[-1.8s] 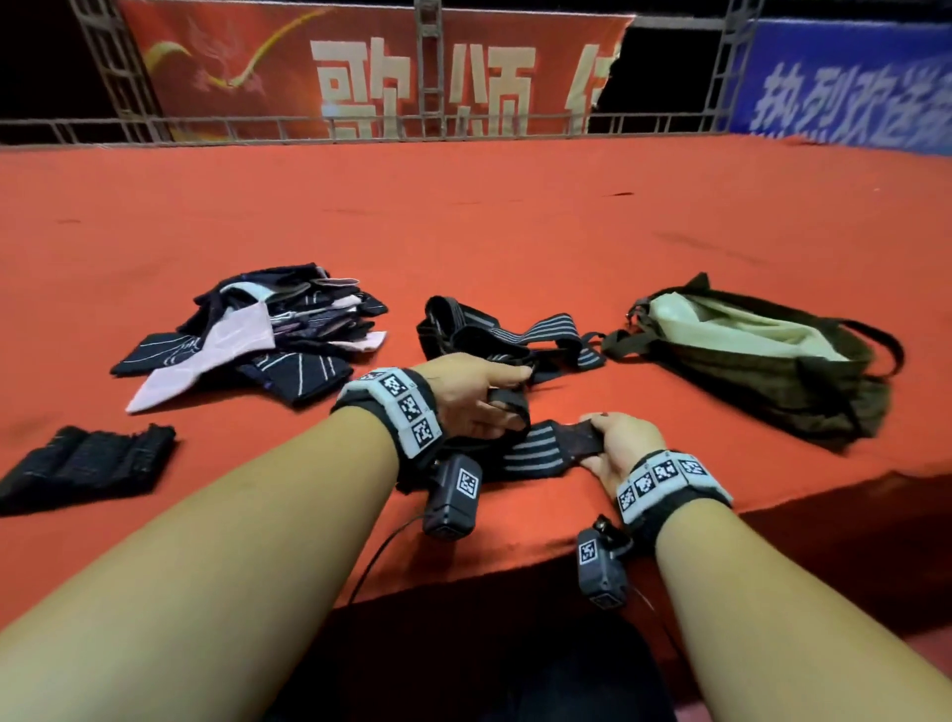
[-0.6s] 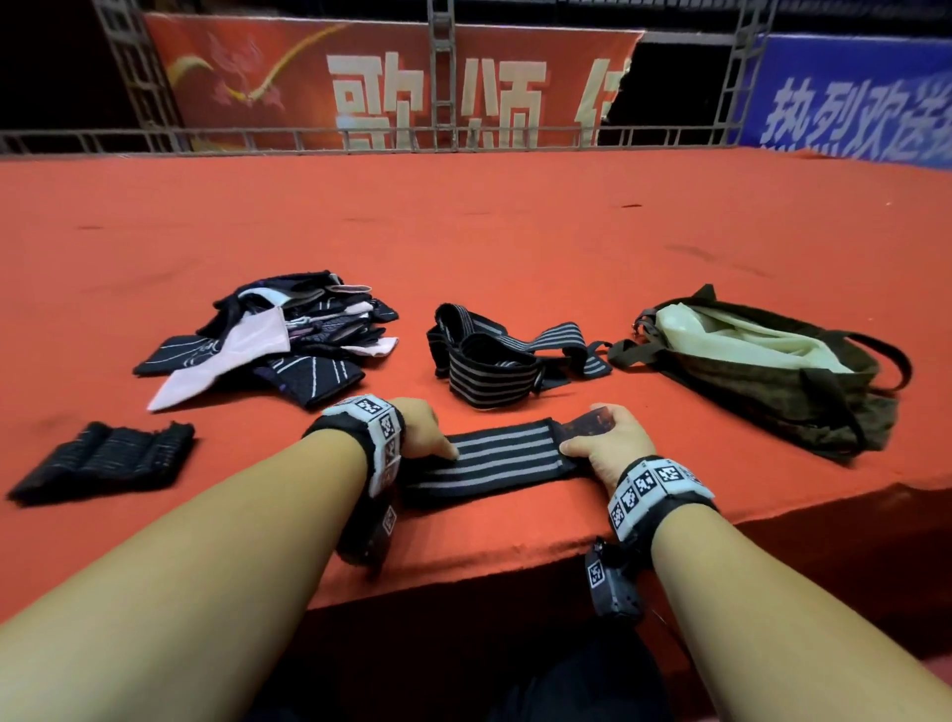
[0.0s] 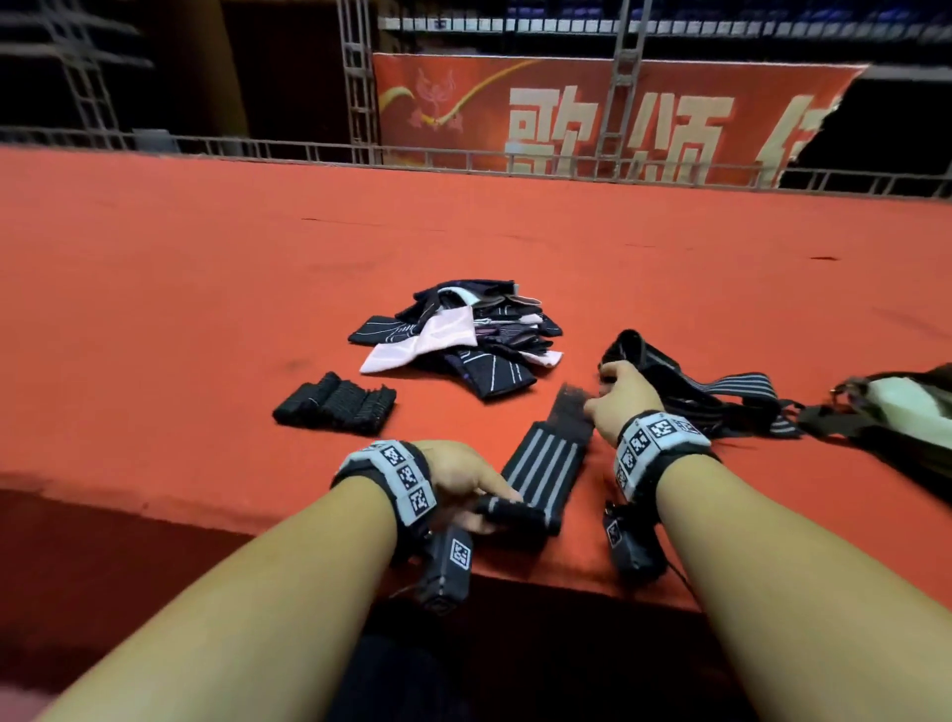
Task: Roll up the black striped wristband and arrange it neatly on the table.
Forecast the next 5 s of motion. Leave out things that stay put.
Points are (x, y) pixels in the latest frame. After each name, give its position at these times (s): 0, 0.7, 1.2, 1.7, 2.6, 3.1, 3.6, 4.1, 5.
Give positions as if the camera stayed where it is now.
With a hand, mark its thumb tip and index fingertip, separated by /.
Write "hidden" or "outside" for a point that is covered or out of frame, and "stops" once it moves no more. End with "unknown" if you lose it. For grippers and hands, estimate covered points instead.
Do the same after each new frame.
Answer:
black striped wristband: (541, 470) (546, 461) (546, 461) (547, 470) (545, 465) (554, 448) (557, 446) (562, 444) (585, 457)
left hand: (510, 509)/(504, 511) (492, 450)/(497, 482) (521, 467)/(502, 464) (541, 461)/(548, 437) (503, 494)/(540, 458) (543, 463)/(536, 464) (557, 448)/(521, 447) (558, 453)/(535, 434) (594, 444)/(596, 442)
right hand: (588, 404)/(595, 371) (545, 488)/(560, 502) (556, 467)/(578, 469) (558, 473)/(562, 427) (577, 469)/(559, 451) (558, 482)/(557, 465) (563, 454)/(576, 464) (570, 457)/(578, 451) (600, 452)/(611, 460)

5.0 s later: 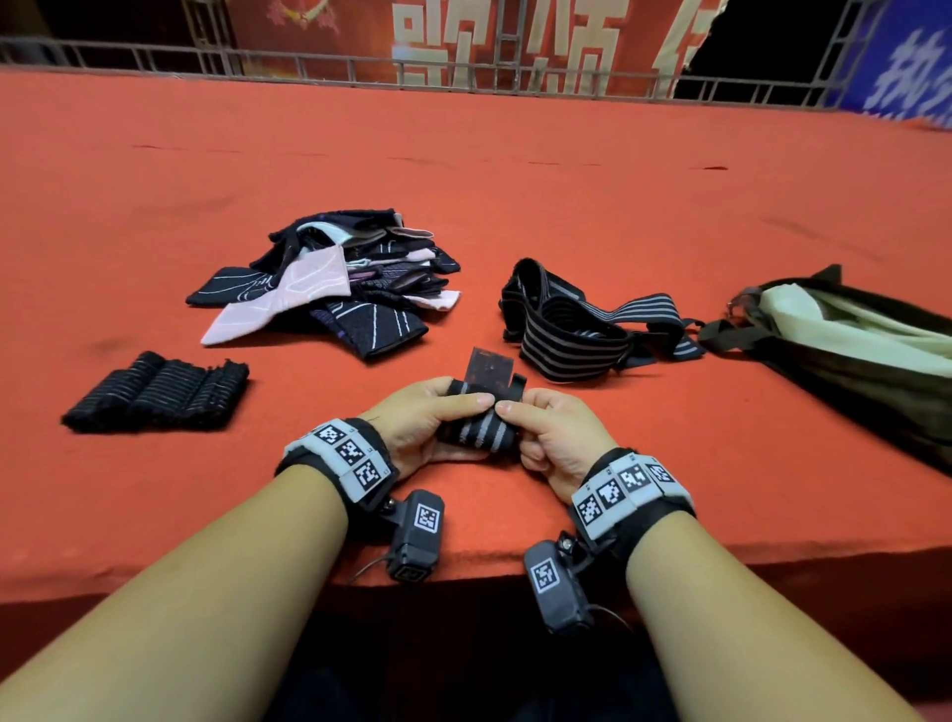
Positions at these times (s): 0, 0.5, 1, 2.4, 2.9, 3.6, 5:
black striped wristband: (485, 415) (492, 436) (497, 437) (479, 416) (486, 428) (453, 429) (92, 453)
left hand: (493, 400)/(495, 396) (493, 426)/(501, 418) (501, 417)/(496, 431) (470, 387)/(488, 403) (498, 429)/(507, 415) (452, 429)/(440, 408) (41, 427)/(16, 448)
right hand: (501, 406)/(514, 415) (507, 387)/(495, 393) (503, 400)/(491, 410) (505, 404)/(490, 378) (510, 399)/(499, 392) (457, 403)/(458, 435) (139, 464)/(138, 462)

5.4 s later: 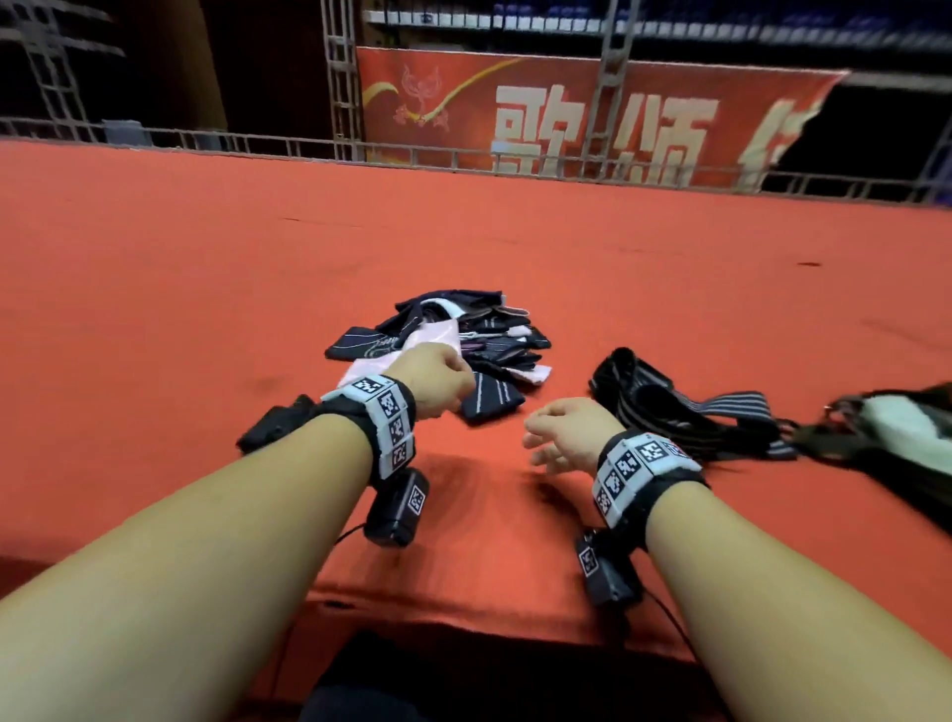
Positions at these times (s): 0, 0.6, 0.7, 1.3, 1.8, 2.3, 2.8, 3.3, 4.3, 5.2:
black striped wristband with thumb loop: (654, 405) (658, 427) (656, 430) (573, 485) (525, 452) (529, 420) (473, 410) (469, 418) (544, 440) (569, 421)
bunch of black striped wristbands: (732, 420) (732, 420) (732, 420) (720, 414) (718, 416) (774, 439) (879, 556) stops
left hand: (463, 385)/(467, 393) (637, 445)/(657, 445) (632, 442)/(651, 460) (606, 470)/(592, 472) (502, 452)/(522, 450) (495, 433)/(489, 429) (411, 407)/(429, 384) (443, 427)/(478, 401) (515, 457)/(540, 453) (453, 411)/(465, 402)
right hand: (533, 432)/(528, 430) (716, 438)/(702, 461) (713, 432)/(696, 459) (661, 450)/(666, 464) (617, 441)/(613, 407) (645, 403)/(678, 363) (544, 436)/(560, 383) (516, 392)/(507, 394) (618, 416)/(626, 407) (680, 428)/(737, 396)

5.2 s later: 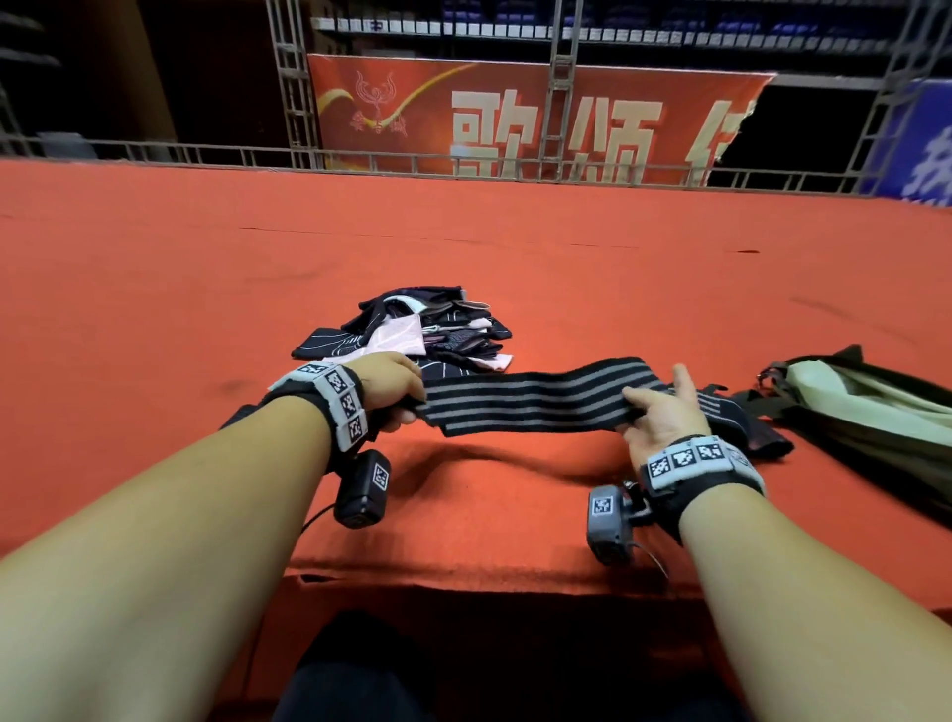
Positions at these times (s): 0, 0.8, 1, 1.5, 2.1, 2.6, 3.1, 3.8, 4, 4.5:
black striped wristband with thumb loop: (528, 402) (470, 448) (469, 459) (479, 455) (514, 448) (535, 430) (511, 437) (509, 507) (510, 511) (512, 517)
left hand: (415, 394)/(425, 386) (481, 354)/(470, 367) (470, 375)/(449, 384) (476, 388)/(476, 394) (467, 351)/(474, 346) (442, 369)/(459, 367) (494, 358)/(493, 346) (500, 443)/(499, 434) (503, 440)/(506, 434) (520, 450)/(515, 435)
right hand: (622, 397)/(671, 365) (533, 457)/(518, 415) (527, 451)/(531, 460) (545, 441)/(539, 411) (585, 358)/(580, 355) (620, 343)/(615, 348) (544, 341)/(538, 336) (558, 405)/(548, 399) (559, 411)/(547, 406) (563, 429)/(554, 424)

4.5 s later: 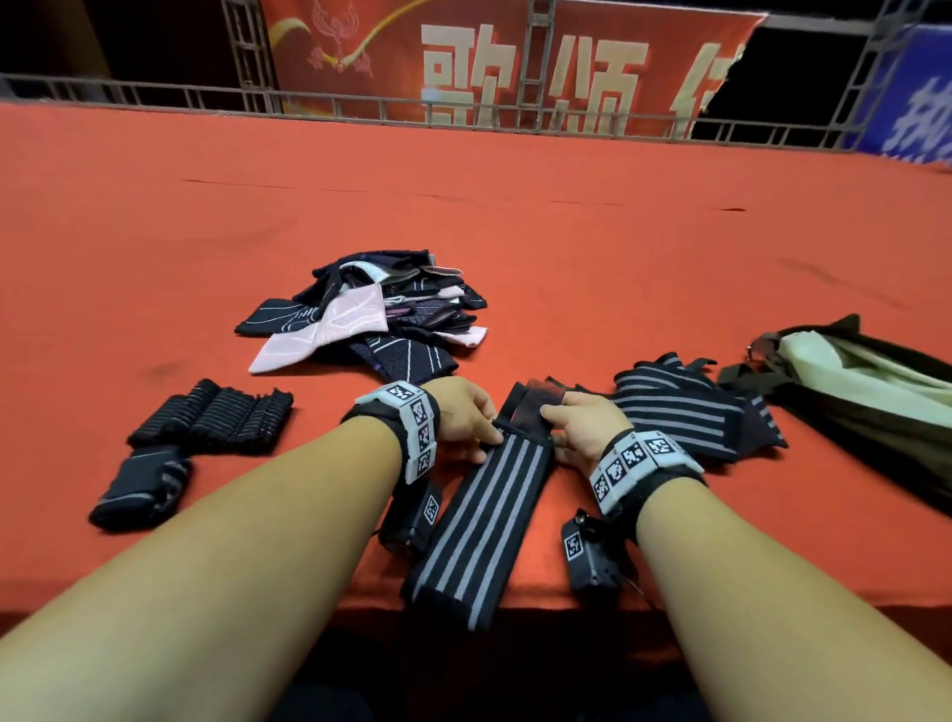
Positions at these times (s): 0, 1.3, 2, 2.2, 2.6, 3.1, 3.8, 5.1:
black striped wristband with thumb loop: (485, 517) (485, 518) (475, 493) (475, 448) (445, 425) (440, 438) (445, 431) (495, 464)
left hand: (494, 441)/(488, 425) (504, 441)/(499, 438) (478, 398)/(476, 411) (444, 365)/(454, 376) (388, 357)/(403, 368) (383, 391)/(392, 397) (412, 395)/(425, 395) (475, 435)/(486, 424)
right hand: (542, 415)/(532, 411) (541, 459)/(527, 418) (500, 403)/(488, 379) (491, 388)/(488, 396) (476, 468)/(472, 452) (490, 463)/(483, 446) (502, 484)/(468, 467) (499, 429)/(494, 439)

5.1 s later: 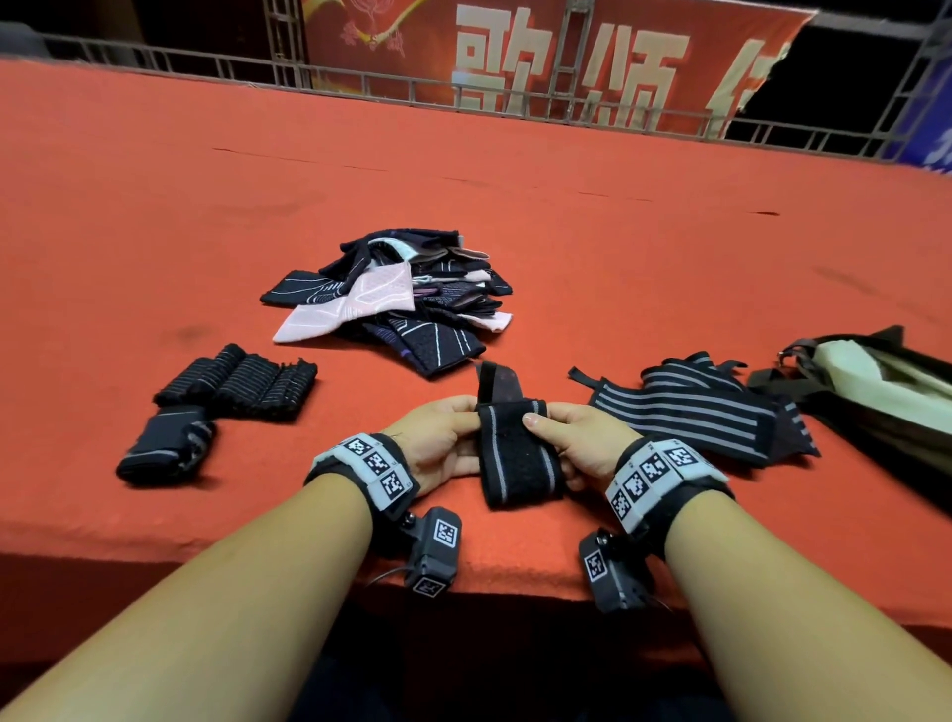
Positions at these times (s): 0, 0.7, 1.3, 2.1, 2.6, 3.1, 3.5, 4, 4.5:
black striped wristband with thumb loop: (518, 450) (511, 452) (500, 427) (511, 436) (516, 434) (513, 435) (515, 441) (517, 454) (526, 460)
left hand: (500, 420)/(511, 409) (506, 422)/(511, 409) (484, 407)/(494, 395) (511, 433)/(511, 415) (495, 441)/(509, 421) (508, 430)/(518, 419) (514, 434)/(530, 427) (517, 441)/(527, 436) (526, 445)/(530, 452)
right hand: (525, 415)/(518, 425) (519, 413)/(524, 437) (541, 459)/(509, 402) (524, 434)/(531, 450) (528, 426)/(540, 449) (525, 423)/(551, 441) (528, 425)/(528, 448) (548, 412)/(525, 423) (555, 427)/(540, 437)

